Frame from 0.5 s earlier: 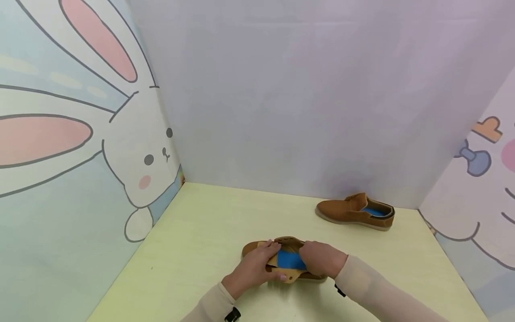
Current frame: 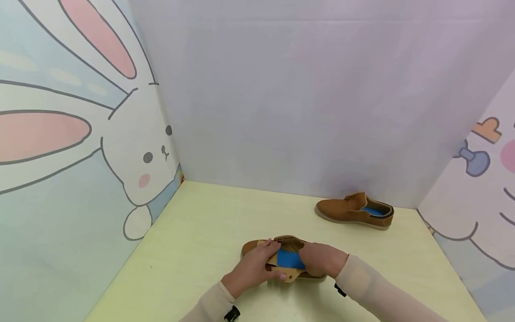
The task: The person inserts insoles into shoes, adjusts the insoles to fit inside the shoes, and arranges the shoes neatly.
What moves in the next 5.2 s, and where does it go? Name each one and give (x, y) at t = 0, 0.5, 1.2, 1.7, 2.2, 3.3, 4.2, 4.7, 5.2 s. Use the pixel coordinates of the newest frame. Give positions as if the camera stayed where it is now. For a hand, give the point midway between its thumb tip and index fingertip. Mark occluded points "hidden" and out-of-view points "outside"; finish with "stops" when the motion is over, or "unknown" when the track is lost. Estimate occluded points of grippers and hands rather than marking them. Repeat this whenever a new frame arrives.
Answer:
blue insole: (292, 261) (291, 261) (289, 261) (293, 261) (293, 262) (292, 261) (291, 263) (296, 264) (311, 264)
left hand: (284, 264) (284, 264) (284, 263) (285, 264) (285, 265) (285, 265) (284, 264) (282, 262) (270, 245)

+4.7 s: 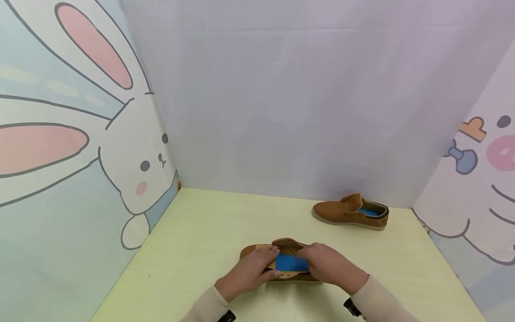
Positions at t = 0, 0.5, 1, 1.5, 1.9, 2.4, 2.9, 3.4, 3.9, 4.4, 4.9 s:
brown leather shoe: (282, 264) (285, 264) (284, 261) (287, 261) (285, 260) (286, 260) (287, 260) (287, 260) (285, 261) (288, 257) (326, 238)
blue insole: (292, 264) (307, 263) (307, 263) (307, 263) (307, 263) (307, 263) (307, 263) (307, 263) (307, 263) (316, 259) hidden
left hand: (280, 265) (268, 248) (293, 268) (287, 255) (286, 258) (286, 260) (286, 260) (282, 253) (262, 240) (250, 235) (249, 236)
right hand: (304, 266) (326, 249) (315, 265) (295, 259) (293, 261) (297, 257) (298, 248) (302, 262) (303, 266) (310, 261) (351, 245)

